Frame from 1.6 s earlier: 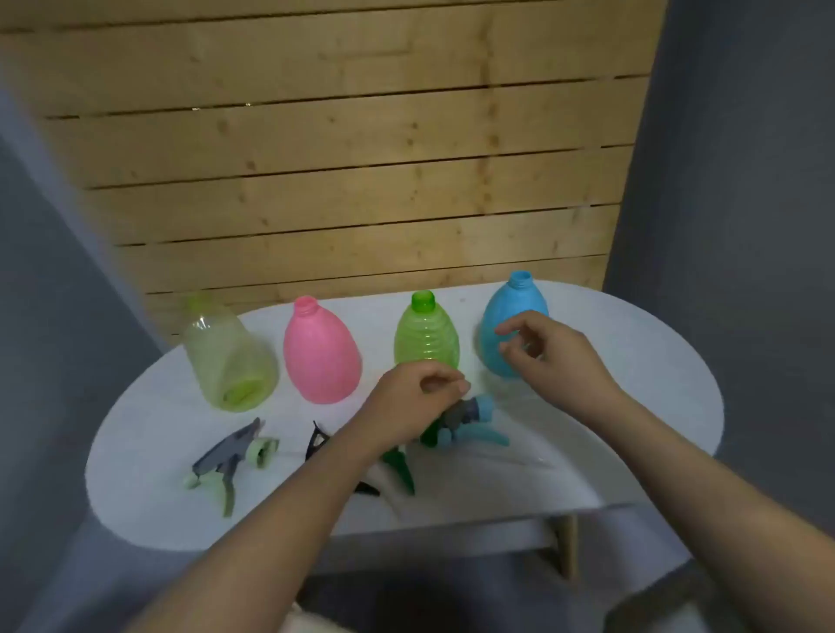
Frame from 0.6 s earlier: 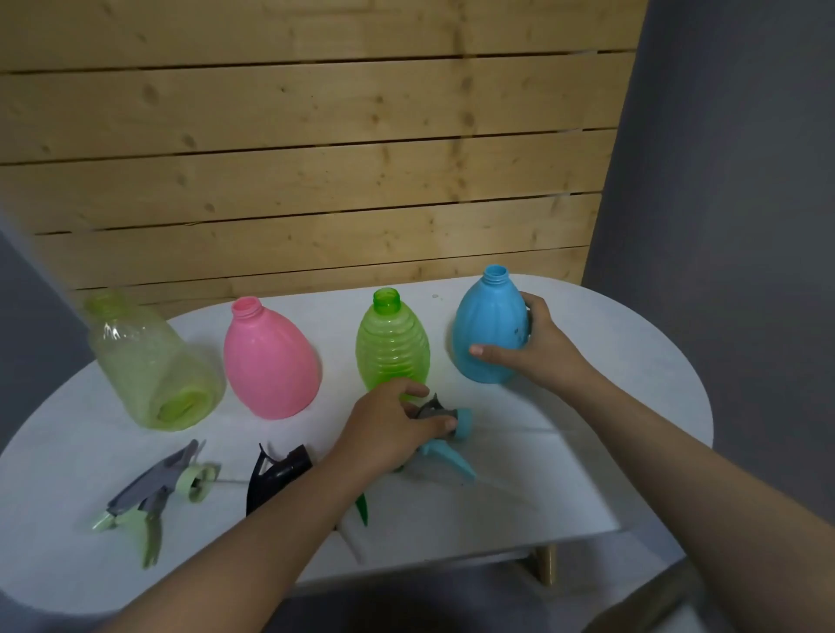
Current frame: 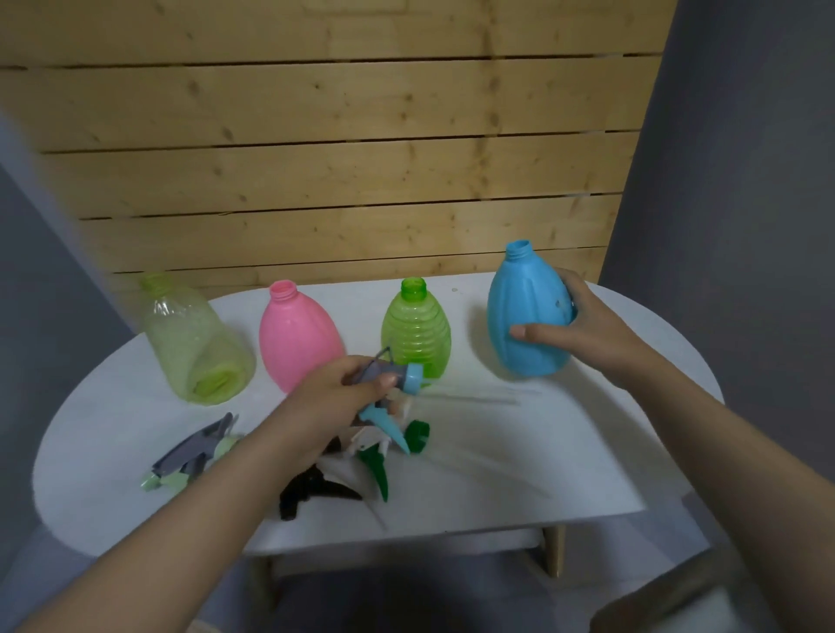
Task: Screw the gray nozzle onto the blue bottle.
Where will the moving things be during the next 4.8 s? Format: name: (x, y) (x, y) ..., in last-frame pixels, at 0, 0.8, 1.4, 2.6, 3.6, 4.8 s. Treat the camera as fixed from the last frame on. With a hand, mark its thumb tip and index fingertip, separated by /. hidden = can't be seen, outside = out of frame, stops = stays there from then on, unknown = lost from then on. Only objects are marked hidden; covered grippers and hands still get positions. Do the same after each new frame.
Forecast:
blue plastic bottle: (528, 313) (513, 370) (487, 406) (447, 371) (438, 375) (437, 369)
gray spray nozzle with blue trigger: (381, 378) (299, 367) (348, 377) (328, 389) (325, 382) (319, 381)
left hand: (392, 378)/(399, 374) (318, 352)/(331, 351) (371, 367)/(375, 360) (374, 380)/(370, 365) (372, 395)/(366, 362) (368, 387)/(366, 364)
right hand: (511, 325)/(534, 268) (503, 404)/(496, 322) (480, 433)/(461, 356) (485, 392)/(467, 320) (490, 329)/(458, 344) (466, 374)/(461, 326)

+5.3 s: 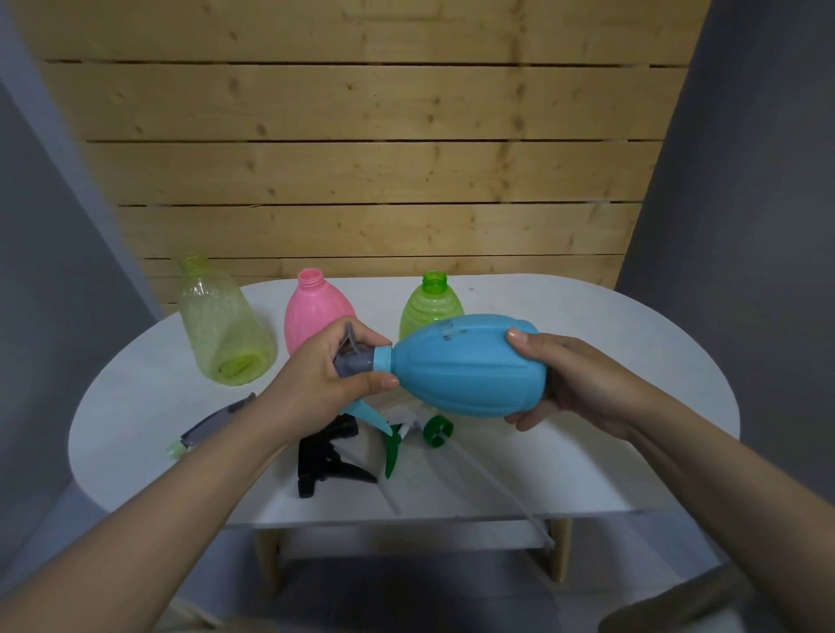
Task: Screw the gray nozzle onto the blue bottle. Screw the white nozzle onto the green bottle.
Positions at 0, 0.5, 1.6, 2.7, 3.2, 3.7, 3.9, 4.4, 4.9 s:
blue plastic bottle: (470, 365) (505, 406) (546, 326) (542, 318) stops
gray spray nozzle with blue trigger: (354, 362) (403, 361) (550, 243) stops
ribbed green bottle: (432, 305) (432, 305) (432, 305) (432, 305) (432, 305) (432, 305) (416, 325) (415, 322) (491, 361)
white spray nozzle with green trigger: (407, 427) (407, 427) (407, 427) (416, 423) (413, 401) (344, 355) (320, 356) (300, 366) (285, 359)
left hand: (396, 381)/(389, 354) (443, 393)/(441, 346) (458, 386)/(453, 376) (451, 430)/(429, 391) (448, 421)/(427, 389) (385, 364)/(372, 324) (357, 361)/(347, 325) (339, 372)/(331, 330) (334, 351)/(327, 312)
right hand: (508, 336)/(477, 353) (481, 433)/(471, 350) (531, 335)/(557, 284) (525, 383)/(529, 364) (493, 382)/(494, 368) (436, 339)/(461, 312) (416, 344)/(437, 309) (418, 329)/(443, 293) (490, 367)/(486, 310)

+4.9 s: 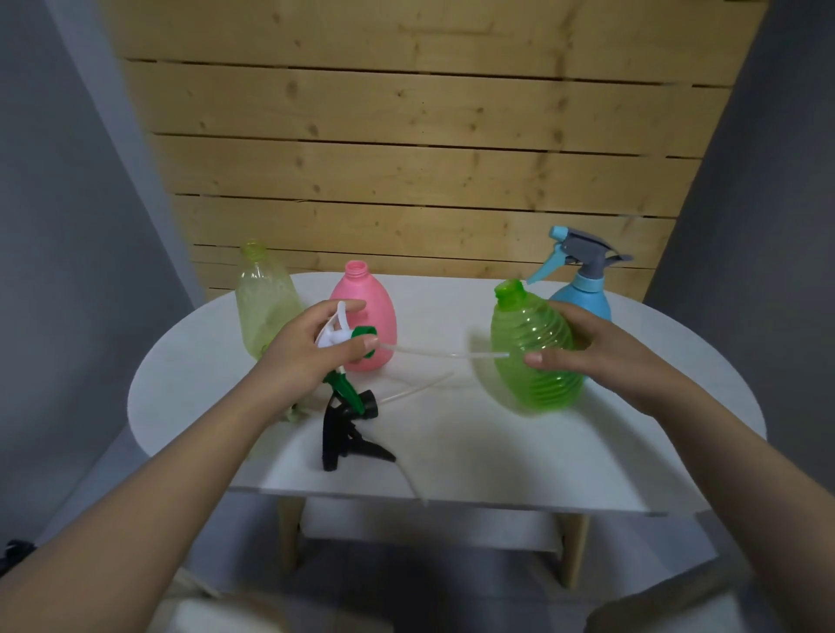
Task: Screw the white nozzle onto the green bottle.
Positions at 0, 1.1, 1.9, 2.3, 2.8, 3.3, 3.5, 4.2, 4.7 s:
ribbed green bottle: (535, 348) (494, 389) (511, 414) (480, 364) (477, 361) (473, 367) (480, 379) (467, 373) (462, 359)
white spray nozzle with green trigger: (335, 339) (396, 360) (402, 377) (373, 355) (368, 355) (363, 360) (369, 371) (358, 366) (357, 363)
left hand: (378, 336)/(372, 301) (439, 376)/(429, 329) (439, 404)/(443, 369) (415, 360)/(414, 344) (410, 362)/(409, 348) (407, 376)/(405, 345) (414, 388)/(411, 358) (400, 381)/(396, 351) (400, 372)/(393, 341)
right hand: (525, 361)/(520, 309) (480, 421)/(477, 346) (497, 386)/(469, 387) (502, 378)/(486, 326) (504, 357)/(488, 325) (502, 344)/(486, 347) (513, 333)/(487, 371) (509, 342)/(484, 375) (499, 385)/(486, 327)

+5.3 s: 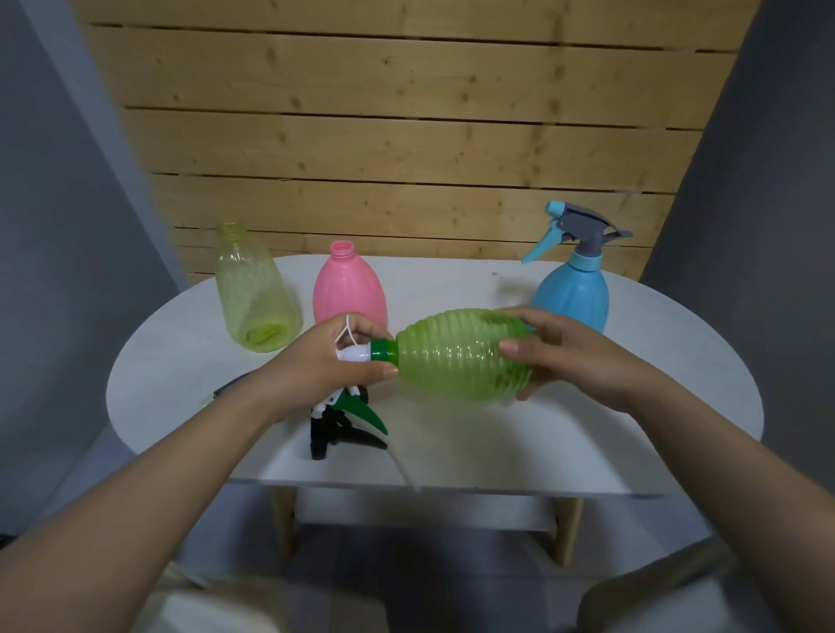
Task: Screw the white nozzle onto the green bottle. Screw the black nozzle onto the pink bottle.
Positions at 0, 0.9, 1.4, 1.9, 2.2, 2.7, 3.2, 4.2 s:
ribbed green bottle: (463, 354) (464, 356) (464, 348) (463, 349) (472, 383) (479, 295) (458, 306) (466, 310)
white spray nozzle with green trigger: (352, 355) (353, 356) (349, 349) (343, 351) (372, 346) (449, 199) (444, 220) (469, 232)
left hand: (400, 367)/(392, 337) (398, 371)/(386, 343) (395, 362)/(385, 336) (397, 369)/(382, 338) (421, 376)/(410, 337) (413, 332)/(400, 312) (394, 370)/(397, 361) (381, 360)/(383, 356)
right hand: (500, 343)/(476, 322) (493, 342)/(479, 327) (497, 334)/(476, 332) (484, 335)/(471, 335) (455, 423)/(442, 334) (461, 303)/(491, 255) (448, 308)/(472, 272) (481, 340)/(496, 310)

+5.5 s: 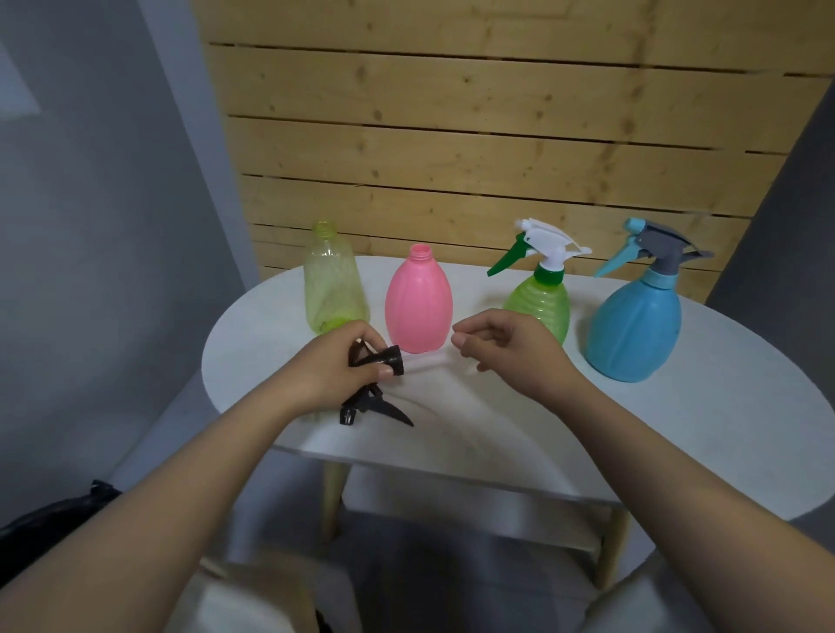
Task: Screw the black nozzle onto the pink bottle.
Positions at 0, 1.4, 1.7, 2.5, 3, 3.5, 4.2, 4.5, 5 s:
pink plastic bottle: (419, 303) (420, 306) (505, 321) (622, 394) (591, 403) (575, 435) (527, 367) (534, 357) (520, 354)
black spray nozzle: (365, 376) (315, 366) (342, 362) (408, 339) (430, 346) (457, 373) (414, 353) (418, 350) (409, 352)
left hand: (393, 365)/(389, 353) (341, 348)/(344, 350) (383, 362)/(373, 344) (434, 332)/(432, 322) (463, 350)/(456, 328) (491, 397)/(490, 373) (454, 354)/(448, 340) (453, 357)/(454, 333) (442, 358)/(443, 336)
right hand: (454, 337)/(453, 331) (402, 320)/(430, 254) (484, 339)/(502, 261) (602, 416)/(574, 328) (572, 428)/(563, 345) (546, 430)/(513, 379) (570, 389)/(547, 323) (577, 333)/(543, 323) (560, 381)/(545, 312)

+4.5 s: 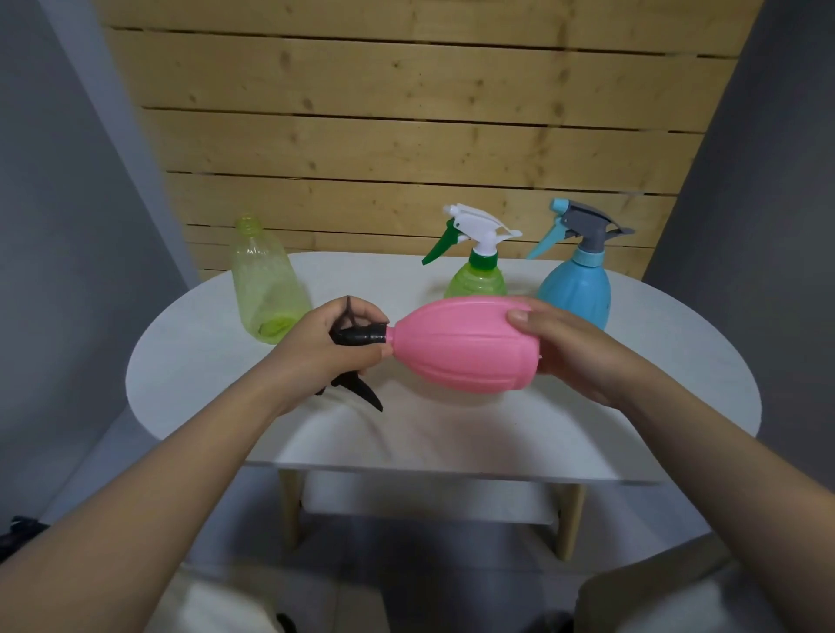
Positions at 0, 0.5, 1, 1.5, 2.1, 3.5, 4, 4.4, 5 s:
pink plastic bottle: (466, 343) (452, 341) (457, 345) (451, 362) (447, 358) (445, 352) stops
left hand: (389, 349)/(387, 325) (379, 351)/(378, 329) (387, 361)/(382, 341) (381, 365)/(380, 337) (377, 366)/(377, 337) stops
right hand: (505, 315)/(477, 308) (493, 365)/(479, 297) (494, 356)/(480, 303) (491, 335)/(463, 340) (496, 333)/(466, 334) (487, 333)/(474, 319) (487, 372)/(475, 310) (497, 327)/(475, 304) (488, 347)/(466, 321)

